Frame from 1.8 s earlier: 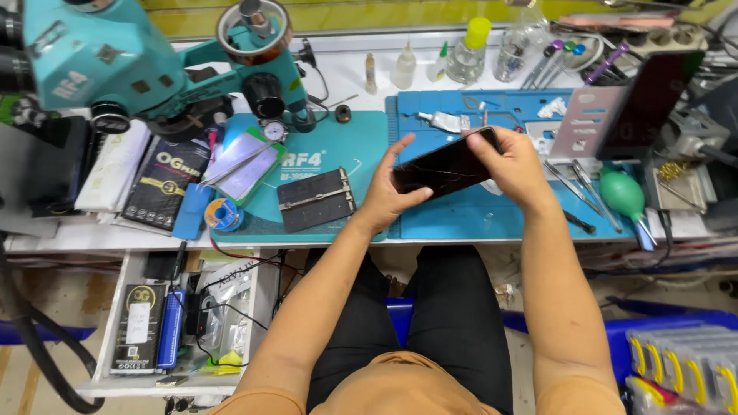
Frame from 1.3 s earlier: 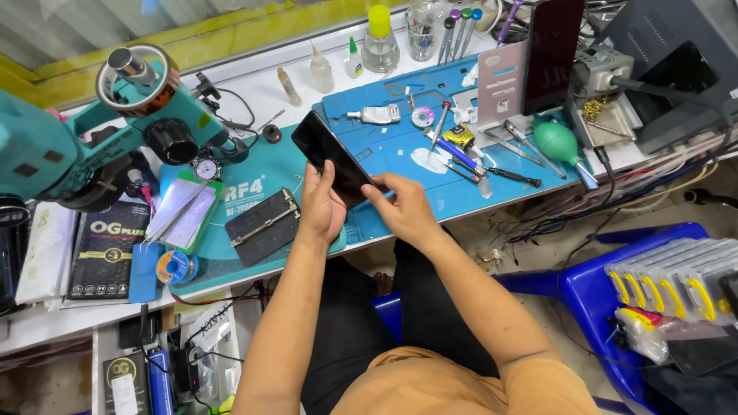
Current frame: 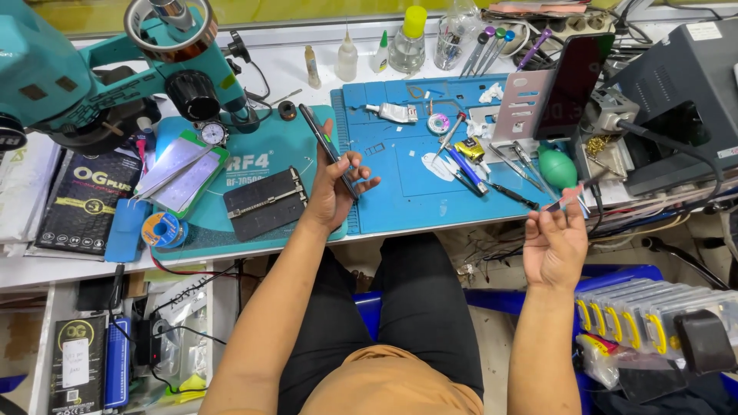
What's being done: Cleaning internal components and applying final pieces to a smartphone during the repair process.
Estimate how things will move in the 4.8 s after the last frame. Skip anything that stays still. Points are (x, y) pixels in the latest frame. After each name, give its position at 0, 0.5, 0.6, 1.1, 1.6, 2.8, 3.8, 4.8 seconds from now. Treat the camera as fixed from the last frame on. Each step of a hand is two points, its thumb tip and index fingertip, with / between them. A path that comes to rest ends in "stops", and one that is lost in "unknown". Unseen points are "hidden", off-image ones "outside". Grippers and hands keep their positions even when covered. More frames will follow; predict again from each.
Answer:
black smartphone: (329, 151) (331, 148) (332, 148) (335, 150) (336, 151) (365, 133) (345, 147) (334, 141)
thin metal pry tool with red label: (570, 196) (561, 179) (554, 174) (569, 168) (666, 253) hidden (441, 205) (410, 190)
left hand: (348, 157)/(332, 122) (350, 156)/(335, 121) (350, 156)/(335, 121) (352, 156)/(337, 121) (351, 159)/(338, 122) (368, 144)/(371, 111) (374, 164)/(348, 149) (364, 156)/(336, 143)
right hand: (544, 213)/(566, 194) (536, 186)/(523, 170) (533, 183)/(519, 168) (539, 179)/(530, 155) (618, 227)/(636, 198) (605, 247)/(604, 244) (416, 188)/(421, 180) (387, 176)/(399, 176)

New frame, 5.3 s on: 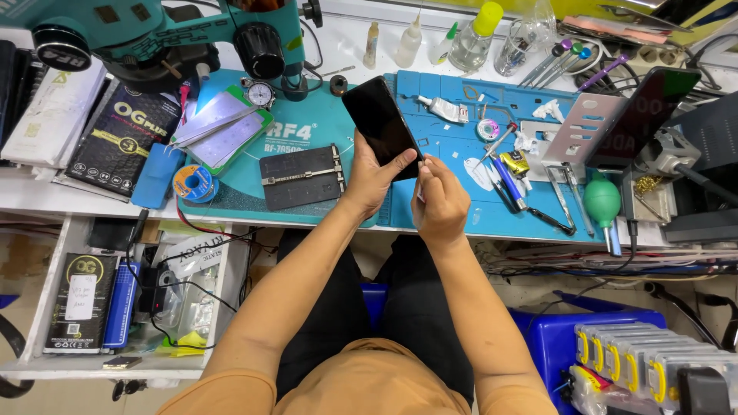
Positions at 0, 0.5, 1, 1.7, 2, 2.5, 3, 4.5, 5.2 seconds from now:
black smartphone: (383, 127) (388, 129) (465, 176) (475, 187) (471, 184) (471, 182) (461, 172) (452, 182) (425, 177)
thin metal pry tool with red label: (421, 191) (460, 182) (606, 259) (545, 207) (532, 196) (532, 198) (475, 221) (488, 228) (531, 199)
left hand: (412, 147)/(382, 119) (412, 149)/(387, 123) (444, 202)/(445, 141) (491, 209)/(464, 179) (493, 206)/(462, 177) (493, 203)/(463, 176) (474, 180)/(452, 172) (475, 196)/(439, 180) (453, 174)/(412, 162)
right hand: (421, 163)/(420, 177) (430, 162)/(442, 171) (580, 224)/(594, 233) (506, 185)/(520, 192) (494, 178)/(507, 181) (491, 177)/(504, 184) (478, 193)/(471, 190) (480, 195)/(480, 202) (488, 178)/(505, 191)

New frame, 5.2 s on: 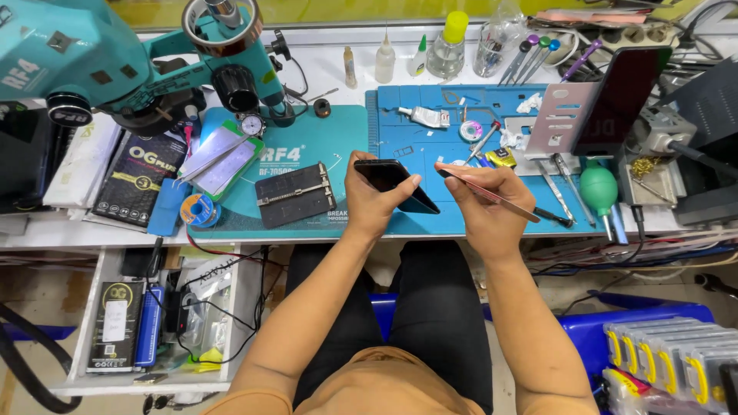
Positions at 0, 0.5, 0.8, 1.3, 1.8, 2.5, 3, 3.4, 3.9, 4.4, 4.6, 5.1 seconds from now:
thin metal pry tool with red label: (488, 194) (446, 185) (436, 192) (453, 183) (457, 189) (467, 191) (465, 195) (436, 199) (453, 188) (464, 204) (465, 205) (467, 210)
left hand: (420, 178)/(381, 171) (416, 182)/(378, 177) (414, 180)/(379, 180) (418, 189)/(381, 176) (401, 166)/(373, 144) (380, 154)/(353, 136) (375, 152)/(348, 137) (382, 154)/(354, 138) (376, 158)/(350, 139) stops
right hand: (445, 178)/(463, 189) (411, 172)/(425, 179) (406, 174)/(420, 185) (412, 174)/(431, 185) (414, 175)/(429, 184) (423, 177)/(441, 189) (427, 182)/(443, 191) (408, 183)/(422, 193) (417, 179)/(436, 185) (428, 198)/(447, 202) (428, 200)/(446, 205) (428, 205)/(444, 210)

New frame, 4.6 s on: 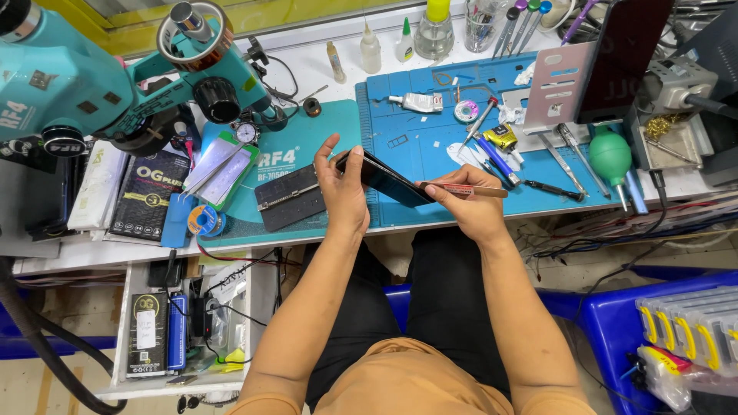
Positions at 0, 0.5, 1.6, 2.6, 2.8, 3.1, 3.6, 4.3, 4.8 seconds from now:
black smartphone: (386, 179) (388, 178) (389, 180) (391, 179) (393, 180) (409, 191) (446, 195) (376, 157) (377, 160)
thin metal pry tool with red label: (464, 189) (465, 194) (464, 203) (433, 219) (484, 207) (521, 204) (477, 199) (422, 214) (432, 199)
left hand: (356, 149)/(334, 139) (361, 149)/(337, 138) (363, 149)/(337, 139) (370, 153)/(341, 145) (364, 153)/(338, 147) (412, 177)/(366, 151) (454, 210)/(404, 162) (397, 180)/(361, 137) (404, 189)/(349, 136)
right hand: (424, 187)/(444, 191) (425, 192)/(441, 196) (427, 193)/(438, 198) (429, 198)/(429, 210) (452, 192)/(464, 207) (501, 174)/(491, 156) (453, 183)/(463, 187) (400, 198)/(394, 186) (424, 187)/(414, 181)

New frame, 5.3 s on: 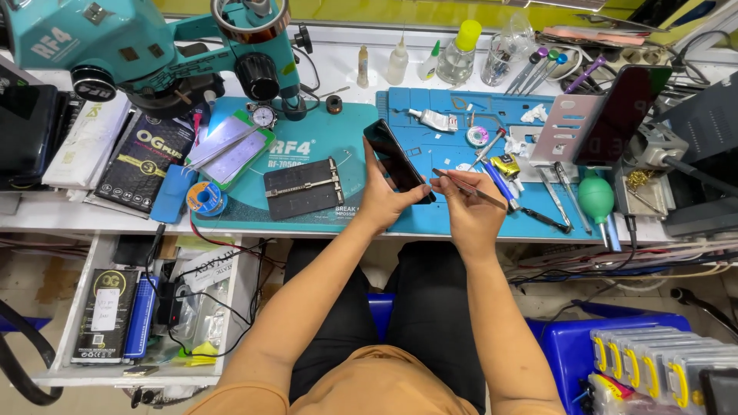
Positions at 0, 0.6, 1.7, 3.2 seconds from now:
thin metal pry tool with red label: (469, 188) (411, 202) (445, 157) hidden
left hand: (426, 187)/(360, 140) (416, 180)/(362, 138) (431, 196)/(377, 138) (414, 189)/(381, 135)
right hand: (443, 177)/(450, 172) (412, 179)/(411, 187) (418, 141)/(430, 148) (432, 192)/(420, 178)

